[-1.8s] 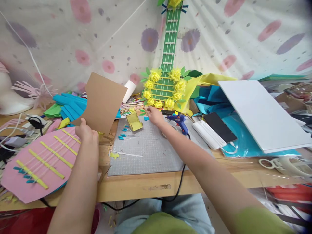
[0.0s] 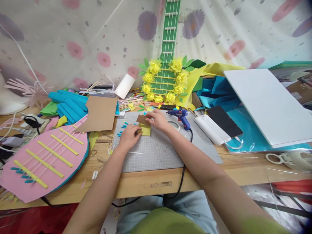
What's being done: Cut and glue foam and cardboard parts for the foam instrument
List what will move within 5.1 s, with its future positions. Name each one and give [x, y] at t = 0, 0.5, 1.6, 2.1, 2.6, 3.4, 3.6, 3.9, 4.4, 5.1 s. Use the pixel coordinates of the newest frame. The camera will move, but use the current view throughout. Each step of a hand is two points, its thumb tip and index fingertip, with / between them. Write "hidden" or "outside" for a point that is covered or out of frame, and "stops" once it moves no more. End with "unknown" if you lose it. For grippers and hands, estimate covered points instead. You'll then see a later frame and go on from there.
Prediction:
large brown cardboard sheet: [100, 114] [100, 114] [100, 114] [100, 114] [100, 114] [102, 109] [98, 98] [123, 90] [122, 94] [123, 93]
small brown cardboard rectangle: [143, 120] [142, 122] [146, 114] [144, 121] [144, 120] [151, 118] [151, 117] [149, 115] [152, 118] [158, 135]
yellow box-shaped headstock piece: [144, 129] [144, 130] [145, 127] [144, 130] [143, 130] [146, 124] [146, 124] [146, 124] [146, 124] [145, 119]
left hand: [140, 132]/[141, 131] [140, 133]/[141, 131] [140, 134]/[142, 132] [136, 133]/[141, 131] [138, 132]/[141, 126] [116, 123]/[94, 108] [115, 116]/[90, 100] [130, 116]/[111, 93] [129, 118]/[112, 97] [128, 114]/[113, 94]
right hand: [146, 119]/[145, 117] [145, 119]/[143, 118] [149, 115]/[144, 107] [145, 119]/[142, 117] [145, 119]/[142, 117] [154, 119]/[153, 118] [154, 117]/[153, 114] [153, 114]/[151, 113] [155, 117]/[153, 116] [154, 122]/[155, 114]

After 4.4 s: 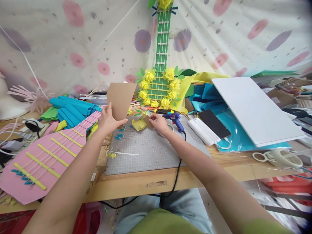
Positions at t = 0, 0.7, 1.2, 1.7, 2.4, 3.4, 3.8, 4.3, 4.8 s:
large brown cardboard sheet: [120, 100] [122, 98] [116, 99] [124, 104] [124, 107] [135, 112] [134, 118] [137, 126] [137, 135]
small brown cardboard rectangle: [148, 122] [154, 138] [154, 138] [154, 138] [147, 120] hidden hidden hidden hidden
yellow box-shaped headstock piece: [139, 124] [142, 123] [142, 118] [144, 113] stops
white-handled scissors: [168, 125] [168, 125] [168, 125] [168, 125] [168, 125] [162, 130] [161, 128] [163, 131] [179, 116]
left hand: [127, 121]/[111, 103] [126, 118]/[112, 99] [124, 118]/[108, 101] [132, 124]/[117, 107] [134, 129]/[118, 113] [145, 134]/[131, 119] [140, 142]/[128, 125] [134, 148]/[128, 130] [128, 156]/[128, 136]
right hand: [151, 120]/[149, 119] [150, 125]/[151, 118] [150, 116]/[149, 116] [150, 122]/[149, 116] [145, 122]/[145, 117] [163, 135]/[162, 130] [159, 131]/[160, 128] [164, 133]/[164, 129] [180, 119]/[183, 116]

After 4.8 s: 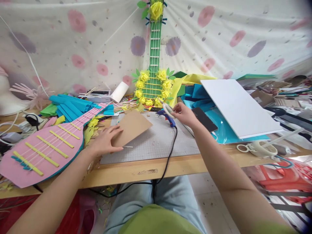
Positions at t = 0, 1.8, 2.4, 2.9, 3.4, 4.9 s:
large brown cardboard sheet: [131, 127] [144, 129] [138, 115] [133, 110] [122, 111] [141, 105]
white-handled scissors: [168, 109] hidden [165, 107] [177, 89] [156, 129] [155, 116]
left hand: [122, 147]/[123, 129] [140, 147]/[138, 131] [134, 138]/[127, 117] [133, 133]/[122, 113] [122, 135]/[110, 114] [116, 116]/[107, 108]

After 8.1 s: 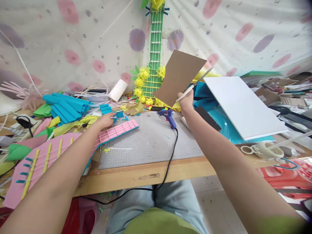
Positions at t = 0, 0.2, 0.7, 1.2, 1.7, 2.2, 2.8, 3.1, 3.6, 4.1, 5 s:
large brown cardboard sheet: [179, 78] [169, 83] [164, 89] [161, 91] stops
yellow box-shaped headstock piece: [134, 110] [134, 110] [134, 110] [134, 110] [134, 110] [130, 107] [136, 114] [146, 123] [149, 125] stops
white-handled scissors: [191, 87] [183, 88] [174, 96] [169, 96] [137, 103] [141, 103] [150, 107] [158, 117] [159, 121] [158, 121] [156, 119]
pink foam guitar: [51, 162] [51, 161] [51, 161] [51, 161] [51, 161] [51, 158] [51, 162] [61, 162] [61, 161] [64, 160] [65, 162]
left hand: [113, 121]/[115, 114] [110, 115]/[108, 110] [129, 113]/[126, 110] [114, 110]/[110, 106] [113, 115]/[118, 109] [127, 125]/[125, 117] [124, 126]/[119, 115] [132, 133]/[128, 121] [133, 134]/[130, 122] [136, 138]/[133, 126] [141, 133]/[134, 117]
right hand: [178, 94]/[182, 90] [173, 96]/[177, 91] [169, 101]/[172, 95] [170, 102]/[173, 100] [136, 107]/[141, 105] [138, 106]/[143, 105] [146, 110]/[150, 107] [152, 121]/[157, 118] [152, 124]/[157, 123] [152, 126]/[156, 123] [153, 123]/[155, 120]

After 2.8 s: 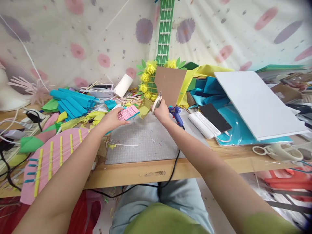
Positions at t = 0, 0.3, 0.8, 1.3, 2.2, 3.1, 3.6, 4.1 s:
yellow box-shaped headstock piece: [145, 110] [156, 119] [159, 122] [159, 122] [159, 122] [156, 123] [155, 123] [157, 122]
white-handled scissors: [157, 103] [165, 113] [166, 117] [165, 118] [163, 115] [152, 123] stops
pink foam guitar: [61, 156] [70, 156] [70, 155] [72, 154] [74, 156] [69, 158] stops
left hand: [130, 123]/[125, 111] [138, 130]/[134, 117] [139, 130]/[135, 118] [142, 135]/[138, 122] [147, 130]/[140, 114] [141, 133]/[137, 124] [146, 133]/[138, 117] [146, 129]/[139, 116]
right hand: [153, 106]/[157, 103] [158, 117]/[163, 115] [158, 121]/[163, 120] [158, 122]/[163, 120] [160, 120]/[162, 117] [150, 127]/[151, 124] stops

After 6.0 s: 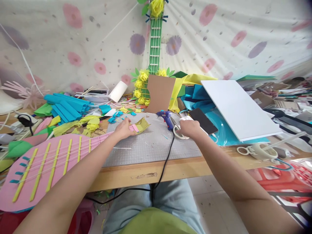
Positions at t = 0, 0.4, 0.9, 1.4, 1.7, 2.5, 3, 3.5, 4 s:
large brown cardboard sheet: [160, 93] [160, 93] [160, 93] [160, 93] [160, 93] [160, 93] [161, 82] [153, 103] [150, 109]
right hand: [175, 130]/[180, 127] [144, 129]/[137, 125] [141, 130]/[137, 127] [140, 130]/[137, 127] [141, 129]/[137, 128] [169, 96]/[170, 91] [166, 92]/[168, 92] [151, 116]/[152, 113] [149, 119]/[151, 117]

